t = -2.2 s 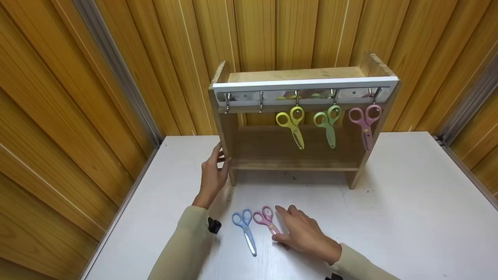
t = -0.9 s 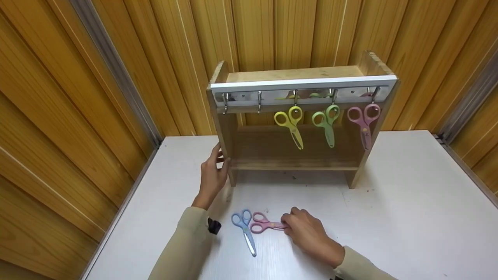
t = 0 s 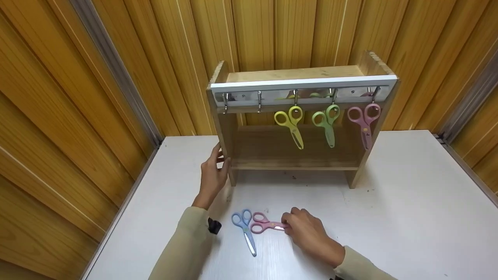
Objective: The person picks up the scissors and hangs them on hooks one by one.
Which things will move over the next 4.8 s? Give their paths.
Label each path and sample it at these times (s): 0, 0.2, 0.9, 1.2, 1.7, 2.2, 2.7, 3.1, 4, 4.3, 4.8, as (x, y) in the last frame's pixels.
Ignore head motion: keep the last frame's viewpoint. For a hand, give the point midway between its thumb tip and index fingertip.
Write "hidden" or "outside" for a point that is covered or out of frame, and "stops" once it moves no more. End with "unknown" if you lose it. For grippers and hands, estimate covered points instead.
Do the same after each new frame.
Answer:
pink scissors: (269, 225) (269, 225) (271, 220) (272, 214) (267, 190) (261, 166) (257, 150) (256, 139) (257, 129) stops
right hand: (289, 231) (289, 231) (292, 228) (294, 221) (289, 201) (282, 181) (271, 165) (268, 156) (264, 148) (265, 147) (268, 146)

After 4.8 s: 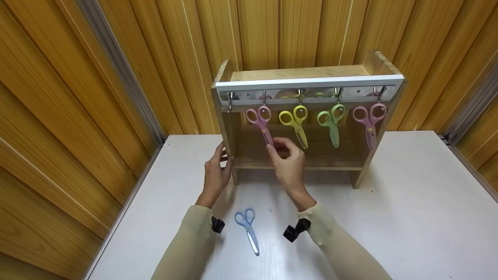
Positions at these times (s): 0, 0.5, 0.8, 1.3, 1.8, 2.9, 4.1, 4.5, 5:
right hand: (272, 146) (275, 148) (275, 148) (276, 148) (274, 148) (262, 193) (251, 235) (258, 237) (273, 233)

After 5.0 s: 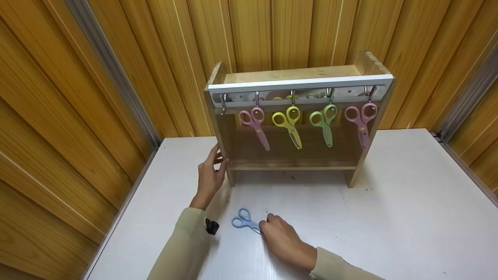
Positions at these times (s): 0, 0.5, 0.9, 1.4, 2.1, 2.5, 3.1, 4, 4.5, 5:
blue scissors: (249, 223) (249, 223) (250, 223) (255, 217) (254, 192) (244, 173) (233, 155) (224, 133) stops
right hand: (269, 234) (269, 233) (272, 231) (278, 225) (276, 202) (269, 186) (253, 169) (237, 151) stops

